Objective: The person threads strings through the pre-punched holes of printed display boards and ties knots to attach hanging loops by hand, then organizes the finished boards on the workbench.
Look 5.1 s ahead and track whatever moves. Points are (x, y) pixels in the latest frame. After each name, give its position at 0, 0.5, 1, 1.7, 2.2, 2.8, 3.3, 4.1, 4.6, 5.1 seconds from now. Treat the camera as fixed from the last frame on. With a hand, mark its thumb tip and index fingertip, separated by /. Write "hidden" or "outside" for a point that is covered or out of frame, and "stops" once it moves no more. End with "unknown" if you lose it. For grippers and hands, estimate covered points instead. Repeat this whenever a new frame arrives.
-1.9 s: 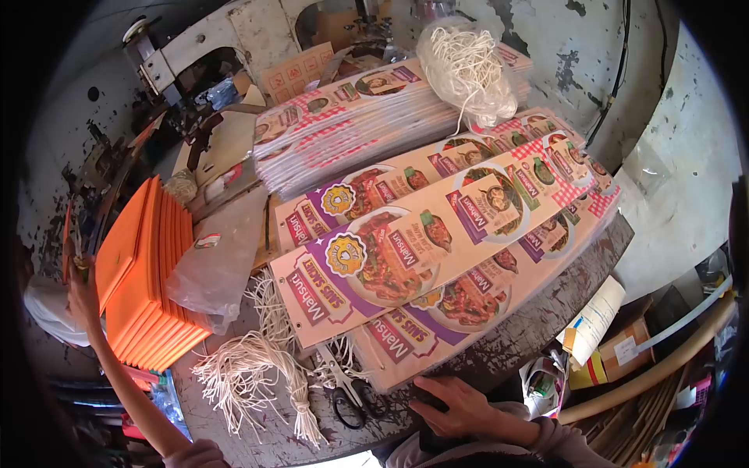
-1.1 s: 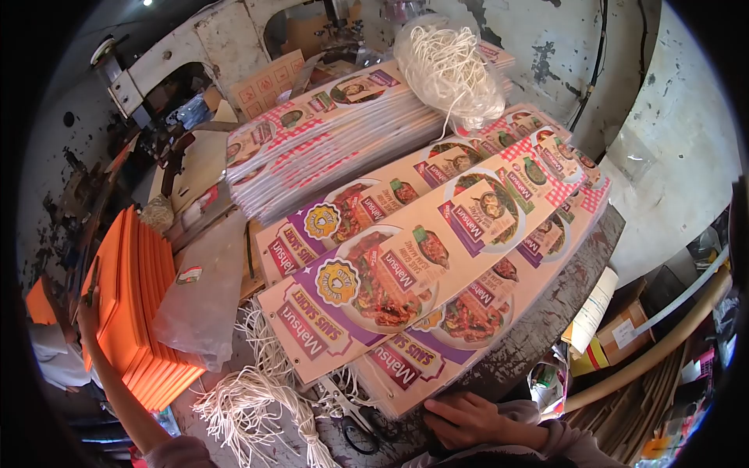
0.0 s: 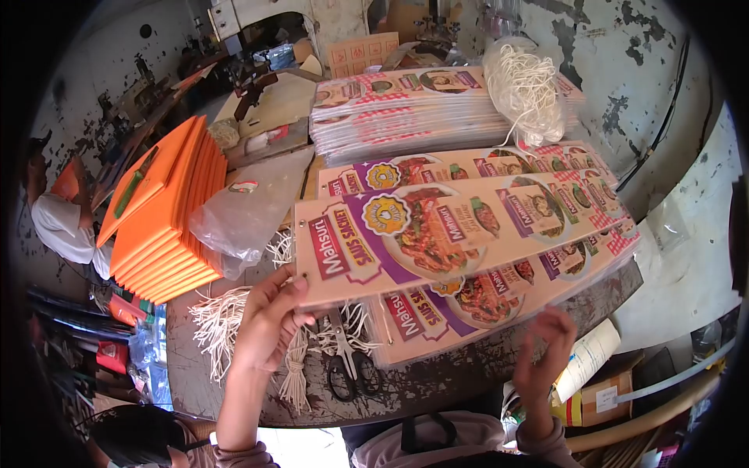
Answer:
printed Mahsuri display board: (470, 227) (501, 299) (503, 276) (502, 273) (502, 273) (502, 273) (502, 273) (502, 273) (495, 272) (492, 270)
single white string: hidden hidden hidden hidden hidden hidden (422, 394) (609, 355) (454, 394) (381, 333)
tied bundle of white strings: (228, 325) (228, 325) (228, 325) (256, 318) (256, 316) (256, 318) (255, 327) (251, 324) stops
left hand: (304, 283)/(314, 271) (369, 373)/(372, 362) (342, 353)/(337, 350) (293, 381)/(281, 361) (311, 380)/(309, 364) (311, 376)/(307, 364) (305, 367)/(304, 357) (276, 366)/(272, 345) (349, 349)/(352, 346) (362, 348)/(373, 339)
right hand: (529, 339)/(534, 327) (545, 314)/(545, 297) (544, 299)/(544, 285) (388, 429)/(387, 417) (327, 426)/(321, 408) (328, 416)/(327, 405) (597, 389)/(589, 396) (672, 341)/(666, 347) (437, 349)/(409, 329) (394, 348)/(386, 333)

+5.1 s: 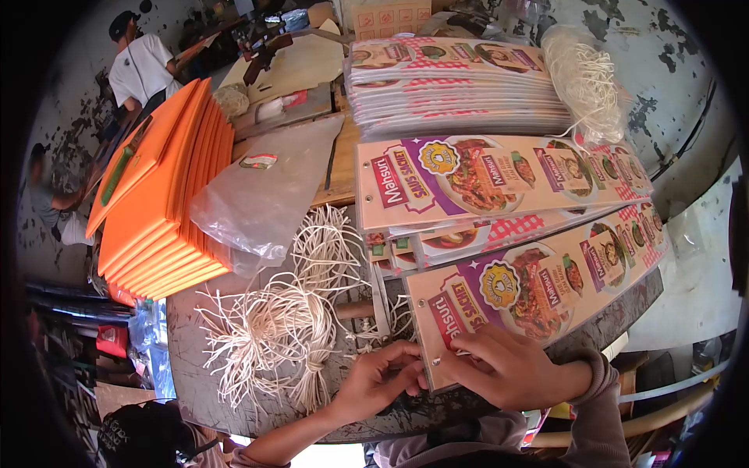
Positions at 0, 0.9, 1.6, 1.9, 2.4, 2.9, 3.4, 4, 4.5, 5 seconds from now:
single white string: (449, 356) (452, 356) (443, 364) (442, 362) (439, 358) (509, 334) (457, 360) (450, 363) (457, 379) (457, 373)
left hand: (416, 366)/(427, 354) (424, 375)/(425, 354) (423, 372)/(423, 352) (419, 366)/(421, 353) (331, 350)/(332, 348) (386, 301)/(386, 297) (403, 318)/(406, 301) stops
right hand: (462, 372)/(457, 357) (460, 373)/(453, 363) (447, 370)/(446, 368) (440, 370)/(451, 368) (565, 349)/(563, 337) (674, 183)/(673, 218) (442, 297)/(449, 286) (442, 317)/(441, 298) (429, 316)/(429, 300) (425, 321)/(424, 305)

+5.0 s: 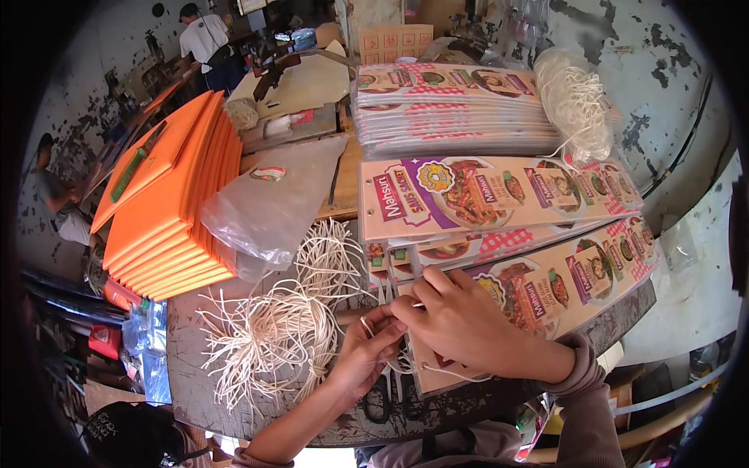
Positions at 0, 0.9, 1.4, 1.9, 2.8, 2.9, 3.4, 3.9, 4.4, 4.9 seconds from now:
printed Mahsuri display board: (544, 295) (548, 296) (548, 302) (548, 304) (570, 294) stops
single white string: (451, 374) (443, 377) (441, 380) (445, 383) (380, 361) (368, 324) (412, 325) (377, 378) (374, 369) (394, 370)
left hand: (404, 324)/(405, 309) (402, 332)/(406, 311) (400, 328)/(408, 313) (403, 326)/(399, 318) (317, 309)/(318, 309) (338, 320)/(337, 320) (371, 347)/(385, 337) (352, 370)/(391, 329) (354, 371)/(394, 329) (351, 379)/(391, 327)
right hand: (420, 324)/(420, 309) (422, 327)/(429, 316) (422, 336)/(426, 321) (421, 336)/(422, 322) (433, 332)/(424, 293) (424, 336)/(412, 299) (402, 378)/(381, 358) (383, 391)/(387, 371) (380, 376)/(378, 356) (385, 363)/(389, 346)

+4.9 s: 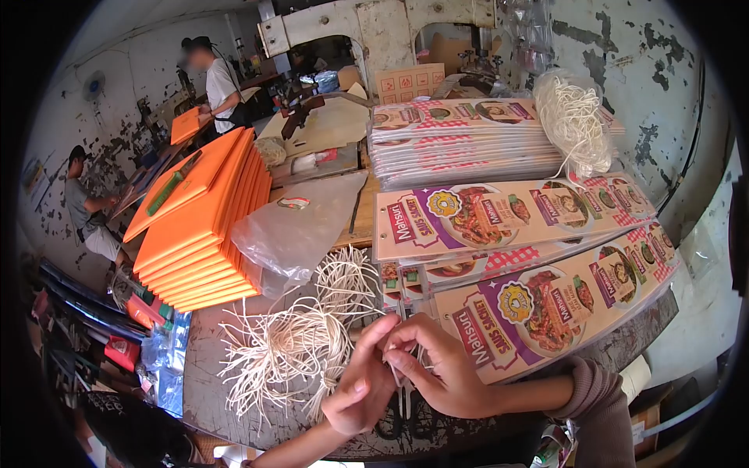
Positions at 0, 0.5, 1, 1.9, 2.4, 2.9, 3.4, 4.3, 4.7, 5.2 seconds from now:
single white string: (393, 370) (382, 388) (394, 350) (395, 337) (387, 340) (386, 338) (389, 336) (390, 330) (381, 326) (392, 341)
left hand: (350, 370)/(392, 329) (365, 344)/(398, 365) (379, 348)/(396, 345) (391, 344)/(395, 338) (390, 348)/(392, 340) (388, 343)/(378, 321) (390, 346)/(386, 329) (381, 335)/(374, 330) (367, 329)/(362, 326) (400, 350)/(391, 337)
right hand: (387, 366)/(391, 349) (383, 393)/(381, 382) (390, 363)/(393, 352) (396, 337)/(404, 330) (401, 351)/(410, 335) (399, 346)/(399, 333) (399, 345)/(396, 334) (400, 340)/(395, 330) (404, 335)/(395, 318) (405, 337)/(399, 316)

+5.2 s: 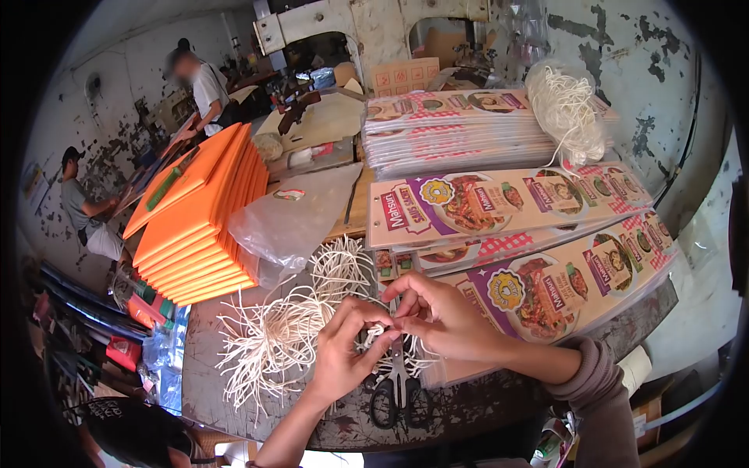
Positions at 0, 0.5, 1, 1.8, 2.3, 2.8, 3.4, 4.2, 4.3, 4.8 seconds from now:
single white string: (386, 328) (388, 327) (378, 323) (414, 309) stops
left hand: (393, 336)/(383, 322) (382, 337)/(372, 332) (357, 339)/(343, 326) (399, 380)/(403, 382) (389, 425)/(411, 415) (397, 396)/(410, 403) (396, 416)/(405, 415) (401, 418)/(404, 417) (402, 417)/(403, 417) (406, 416)/(413, 414)
right hand: (398, 322)/(391, 301) (397, 323)/(393, 315) (401, 325)/(399, 322) (401, 389)/(391, 386) (408, 459)/(394, 458) (361, 456)/(365, 445) (362, 448)/(365, 433) (401, 463)/(381, 451) (401, 463)/(381, 451) (406, 467)/(384, 457)

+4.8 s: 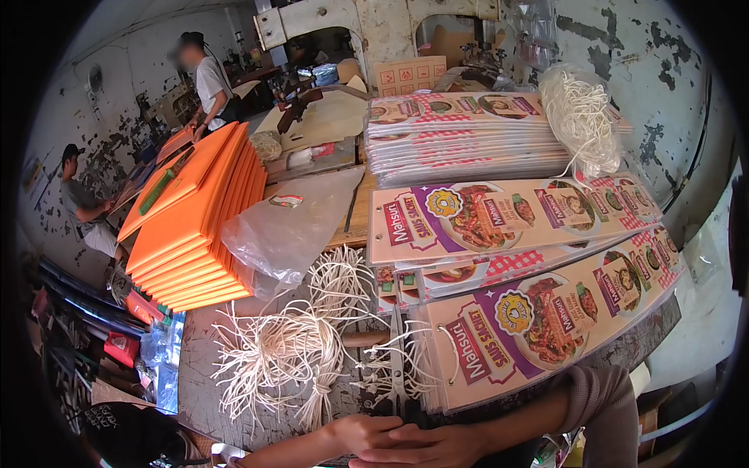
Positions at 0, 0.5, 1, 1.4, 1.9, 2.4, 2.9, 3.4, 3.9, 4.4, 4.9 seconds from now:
black-handled scissors: (397, 381) (397, 381) (397, 381) (397, 381) (397, 381) (397, 381) (397, 381) (397, 381) (370, 345) (315, 352) (330, 351)
left hand: (404, 435)/(411, 433) (409, 442)/(427, 435) (405, 438)/(421, 431) (405, 441)/(417, 435) (399, 438)/(404, 436) (389, 435)/(400, 435) (388, 436)/(402, 431) (384, 424)/(397, 416) (385, 374)/(360, 377) (331, 332)/(319, 358) (354, 350)/(333, 350)
right hand: outside outside outside outside (369, 405)/(397, 408) (399, 419)/(414, 431) (408, 409)/(422, 422) (374, 451)/(375, 440) (386, 453)/(382, 438) (390, 451)/(377, 436) outside/(385, 459)

